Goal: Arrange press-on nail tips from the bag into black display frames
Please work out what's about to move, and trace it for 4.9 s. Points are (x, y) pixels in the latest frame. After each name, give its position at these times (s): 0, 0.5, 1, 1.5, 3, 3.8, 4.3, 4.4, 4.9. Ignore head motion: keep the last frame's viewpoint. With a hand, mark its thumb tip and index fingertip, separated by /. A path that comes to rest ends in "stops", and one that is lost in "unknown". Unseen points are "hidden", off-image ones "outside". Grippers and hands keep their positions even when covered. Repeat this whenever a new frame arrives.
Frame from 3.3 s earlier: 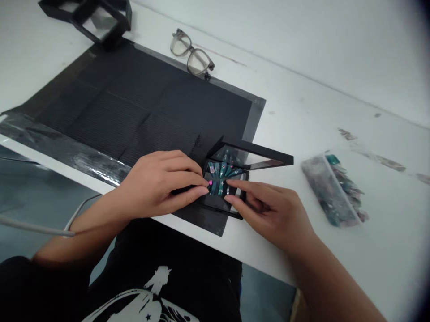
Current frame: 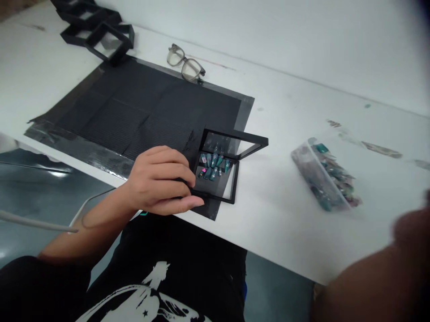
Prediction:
clear bag of nail tips: (325, 175) (325, 175) (297, 198) (296, 214) (341, 229) stops
blue-gray press-on nail tip: hidden hidden hidden hidden (427, 210) outside hidden hidden hidden
left hand: (200, 197)/(185, 195) (303, 229)/(300, 204) (332, 266)/(294, 219) (336, 290)/(291, 239) (392, 226)/(401, 225) (351, 229)/(324, 216) (342, 219)/(319, 207) (355, 218)/(325, 205) (416, 224)/(378, 225)

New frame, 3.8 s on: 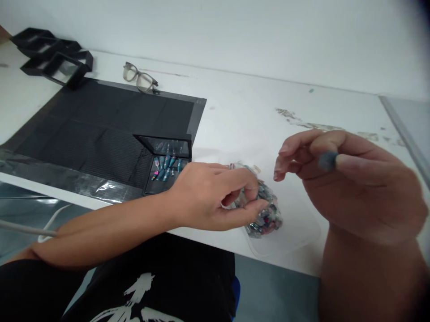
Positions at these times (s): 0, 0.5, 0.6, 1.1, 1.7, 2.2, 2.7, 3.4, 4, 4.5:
left hand: (265, 206)/(247, 199) (262, 198)/(247, 191) (265, 196)/(246, 188) (246, 190)/(239, 196) (276, 199)/(258, 201) (277, 202)/(254, 201) (279, 208)/(256, 204) (269, 191)/(254, 190) (248, 183)/(232, 189) (235, 189)/(237, 184)
right hand: (312, 159)/(318, 171) (287, 171)/(299, 175) (278, 170)/(291, 171) (266, 174)/(271, 171) (255, 182)/(256, 180) (259, 180)/(254, 180) (266, 180)/(272, 179) (265, 181)/(265, 180) (262, 186)/(257, 179) (267, 179)/(262, 173)

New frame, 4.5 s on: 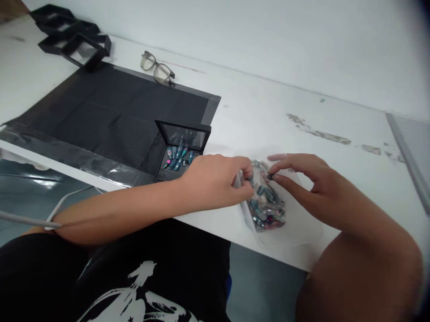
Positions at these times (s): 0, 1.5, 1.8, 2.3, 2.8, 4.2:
clear bag of nail tips: (265, 199) (266, 199) (273, 171) stops
teal press-on nail tip: (270, 176) (298, 157) (313, 165) (299, 199) (261, 192) (173, 231)
left hand: (245, 183)/(246, 180) (257, 186)/(236, 171) (278, 183)/(264, 154) (285, 191)/(295, 197) (257, 186)/(256, 184) (176, 233)/(190, 232)
right hand: (275, 178)/(270, 172) (300, 157)/(299, 153) (309, 162)/(319, 158) (286, 190)/(290, 183) (249, 196)/(246, 183) (169, 243)/(151, 212)

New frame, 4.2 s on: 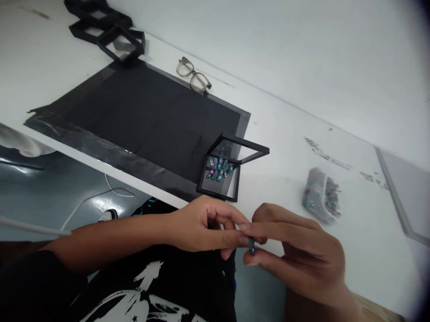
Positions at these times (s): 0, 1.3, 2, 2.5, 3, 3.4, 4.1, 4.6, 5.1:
teal press-on nail tip: (251, 245) (258, 239) (253, 233) (253, 203) (253, 180) (230, 182) (232, 182) (231, 188) (231, 183)
left hand: (254, 247)/(258, 245) (258, 247)/(256, 240) (254, 234)/(251, 235) (249, 230)/(250, 231) (212, 178)/(221, 188) (208, 154)/(208, 137) (207, 153)/(202, 155) (211, 169)/(209, 170) (213, 157)/(214, 128)
right hand: (245, 256)/(243, 228) (267, 271)/(246, 227) (253, 256)/(251, 231) (244, 242)/(238, 218) (246, 188)/(248, 172) (227, 189)/(226, 180) (229, 189)/(230, 176) (231, 193)/(228, 186) (233, 187)/(229, 182)

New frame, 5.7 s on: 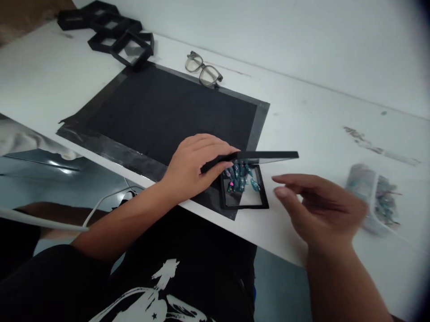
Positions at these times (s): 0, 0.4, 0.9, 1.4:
black display frame with nail tips: (245, 179) (252, 188) (242, 185) (235, 175)
left hand: (233, 164)/(238, 153) (230, 174)/(243, 176) (232, 212)/(243, 199) (236, 199)/(249, 175)
right hand: (276, 184)/(279, 178) (284, 186)/(286, 186) (249, 201)/(264, 210) (241, 205)/(244, 196)

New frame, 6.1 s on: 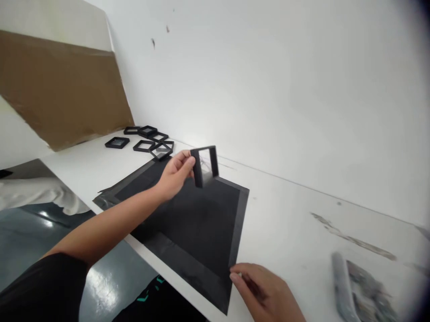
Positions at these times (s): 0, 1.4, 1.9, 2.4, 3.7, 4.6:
empty black display frame: (205, 165) (250, 237) (255, 239) (256, 262) (266, 274) (241, 248)
left hand: (196, 155)/(197, 160) (255, 283)/(265, 210) (258, 267)/(254, 205) outside/(280, 232) outside/(276, 234) (224, 269)/(246, 200)
right hand: (236, 274)/(233, 278) (271, 239)/(266, 259) (273, 255)/(255, 255) (274, 257)/(272, 274) (285, 276)/(280, 291) (260, 255)/(266, 279)

